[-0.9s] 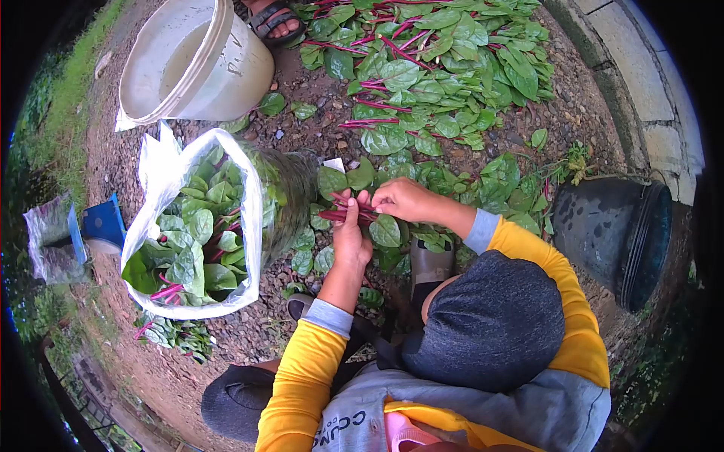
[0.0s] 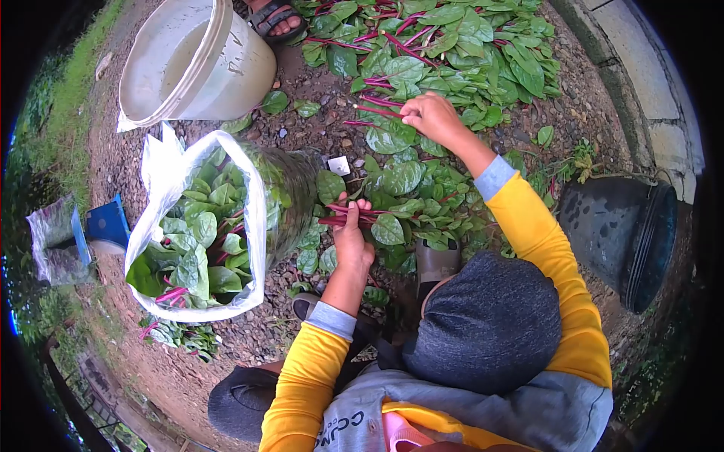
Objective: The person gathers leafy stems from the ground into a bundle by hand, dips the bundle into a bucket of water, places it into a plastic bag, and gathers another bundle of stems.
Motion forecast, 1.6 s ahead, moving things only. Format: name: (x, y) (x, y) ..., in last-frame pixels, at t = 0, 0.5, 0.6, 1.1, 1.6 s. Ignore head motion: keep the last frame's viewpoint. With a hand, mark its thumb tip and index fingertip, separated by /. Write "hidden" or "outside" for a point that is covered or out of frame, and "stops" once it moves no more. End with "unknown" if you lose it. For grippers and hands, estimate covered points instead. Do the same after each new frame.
single leafy red stem: (405, 115) (380, 201) (380, 202) hidden hidden
left hand: (353, 203)/(345, 194) (362, 197)/(351, 190) (364, 198)/(351, 191) (372, 198)/(360, 189) (362, 202)/(357, 200)
right hand: (406, 121)/(406, 115) (386, 211)/(391, 203) (387, 214)/(388, 205) (383, 200)/(381, 195) (460, 159)/(463, 161)

